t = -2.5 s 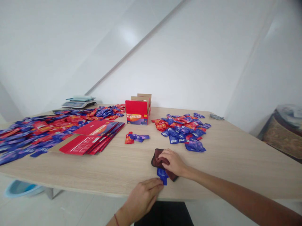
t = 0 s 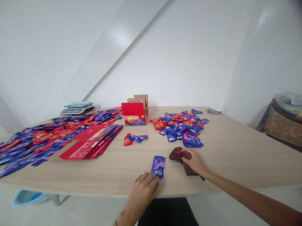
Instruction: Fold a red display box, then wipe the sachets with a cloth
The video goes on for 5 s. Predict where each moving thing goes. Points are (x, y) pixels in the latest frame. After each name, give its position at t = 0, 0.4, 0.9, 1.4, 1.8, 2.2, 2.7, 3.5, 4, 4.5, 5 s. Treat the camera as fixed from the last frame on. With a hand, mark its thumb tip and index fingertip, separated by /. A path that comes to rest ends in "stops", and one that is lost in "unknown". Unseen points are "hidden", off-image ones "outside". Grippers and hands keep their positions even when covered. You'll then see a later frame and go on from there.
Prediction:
dark brown cloth: (186, 160) (180, 152) (154, 173) (158, 163) (159, 156) (156, 168) (157, 163) (170, 150) (201, 162) stops
blue-purple sachet: (158, 168) (156, 168) (155, 171) (154, 173) (155, 170) (153, 178) (154, 172) (157, 169) (159, 167) (161, 163) (163, 158)
left hand: (157, 186)/(159, 183) (154, 192)/(159, 191) (153, 192)/(158, 193) (154, 192)/(159, 191) (154, 192)/(158, 192) (154, 191)/(158, 192) (154, 192)/(158, 192) (154, 192)/(159, 191) (155, 173)/(158, 167) (162, 165)/(157, 160) (158, 163)/(159, 149)
right hand: (183, 158)/(180, 153) (178, 146)/(178, 143) (156, 171)/(151, 168) (158, 163)/(154, 162) (160, 155)/(156, 152) (156, 164)/(152, 159) (158, 164)/(154, 162) (167, 146)/(166, 142) (200, 158)/(199, 154) stops

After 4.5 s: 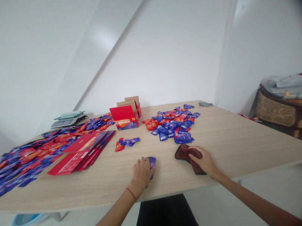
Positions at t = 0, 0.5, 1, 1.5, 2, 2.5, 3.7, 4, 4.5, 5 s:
blue-purple sachet: (151, 166) (152, 160) (134, 136) (132, 141) (129, 142) stops
blue-purple sachet: (163, 136) (163, 136) (163, 136) (163, 136) (163, 136) (163, 136) (154, 141) (154, 151) (154, 168) (155, 165)
left hand: (153, 167)/(148, 162) (149, 165)/(149, 151) (128, 139)/(137, 130) (126, 144)/(136, 134) (124, 135)/(132, 128) (154, 145)/(157, 141) (152, 144)/(152, 145) (148, 154)/(150, 154) (146, 165)/(150, 166) (161, 170)/(164, 167)

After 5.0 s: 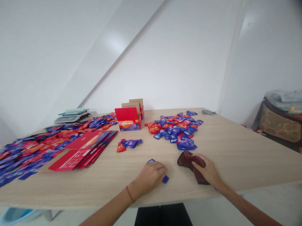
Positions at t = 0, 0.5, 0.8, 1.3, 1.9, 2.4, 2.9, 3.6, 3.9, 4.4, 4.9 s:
dark brown cloth: (193, 165) (193, 166) (189, 164) (150, 177) (157, 169) (163, 160) (150, 180) (155, 170) (160, 164) (167, 156) (174, 146)
blue-purple sachet: (158, 170) (154, 174) (153, 175) (147, 185) (149, 179) (152, 175) (151, 177) (149, 180) (151, 176) (152, 174) (154, 174)
left hand: (163, 175)/(167, 172) (151, 196)/(156, 192) (149, 198)/(153, 195) (148, 197)/(151, 196) (148, 197)/(152, 196) (148, 197)/(152, 197) (148, 196)/(151, 197) (148, 196)/(152, 196) (148, 197)/(153, 194) (146, 193)/(152, 192) (152, 185)/(150, 172)
right hand: (194, 162)/(192, 157) (193, 163)/(191, 158) (189, 159)/(187, 155) (153, 173)/(148, 169) (158, 169)/(153, 167) (162, 155)/(161, 152) (151, 177)/(145, 173) (157, 170)/(151, 167) (162, 163)/(156, 160) (167, 152)/(165, 148) (172, 140)/(173, 135)

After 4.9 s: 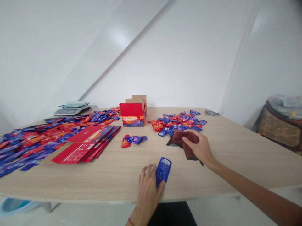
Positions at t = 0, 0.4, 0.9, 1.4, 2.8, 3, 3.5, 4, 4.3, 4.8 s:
dark brown cloth: (185, 143) (186, 145) (179, 149) (163, 177) (165, 171) (168, 167) (175, 160) (209, 164) stops
blue-purple sachet: (163, 171) (161, 167) (166, 173) hidden (163, 180) (163, 177) (166, 173) (167, 173) (169, 168) (164, 154)
left hand: (160, 181)/(158, 168) (153, 178)/(158, 172) (162, 193)/(164, 190) (158, 192)/(163, 193) (159, 192)/(164, 192) (159, 192)/(164, 191) (159, 193)/(164, 192) (160, 178)/(162, 174) (170, 173)/(167, 161) (160, 160)/(165, 147)
right hand: (184, 137)/(184, 132) (185, 140)/(185, 135) (177, 144)/(176, 139) (165, 178)/(158, 173) (167, 170)/(161, 169) (169, 166)/(165, 165) (176, 159)/(171, 156) (207, 159)/(204, 155) (209, 163)/(207, 157) (210, 163)/(207, 157)

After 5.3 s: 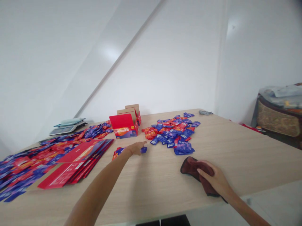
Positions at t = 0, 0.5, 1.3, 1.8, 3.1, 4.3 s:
blue-purple sachet: (184, 148) (184, 148) (184, 146) (182, 148) (159, 184) (155, 184)
left hand: (139, 155)/(148, 143) (154, 150)/(162, 142) (188, 154)/(181, 145) (180, 152)/(180, 150) (163, 174)/(162, 170) (150, 217)/(156, 208)
right hand: (199, 169)/(197, 163) (199, 169)/(197, 163) (199, 167)/(197, 162) (199, 167)/(197, 162) (200, 169)/(198, 164) (193, 163)/(193, 159)

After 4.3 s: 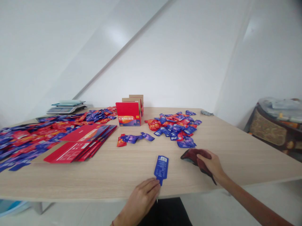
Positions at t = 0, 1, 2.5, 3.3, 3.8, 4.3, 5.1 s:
dark brown cloth: (198, 161) (159, 175) (163, 155) (157, 173) (160, 163) (161, 158) (163, 156)
blue-purple sachet: (161, 169) (160, 161) (160, 170) (160, 161) (159, 173) (160, 171) (160, 170)
right hand: (197, 154)/(197, 151) (162, 175)/(155, 173) (162, 150)/(161, 145) (160, 173)/(154, 171) (162, 163)/(157, 162) (163, 158)/(158, 157) (163, 154)/(160, 150)

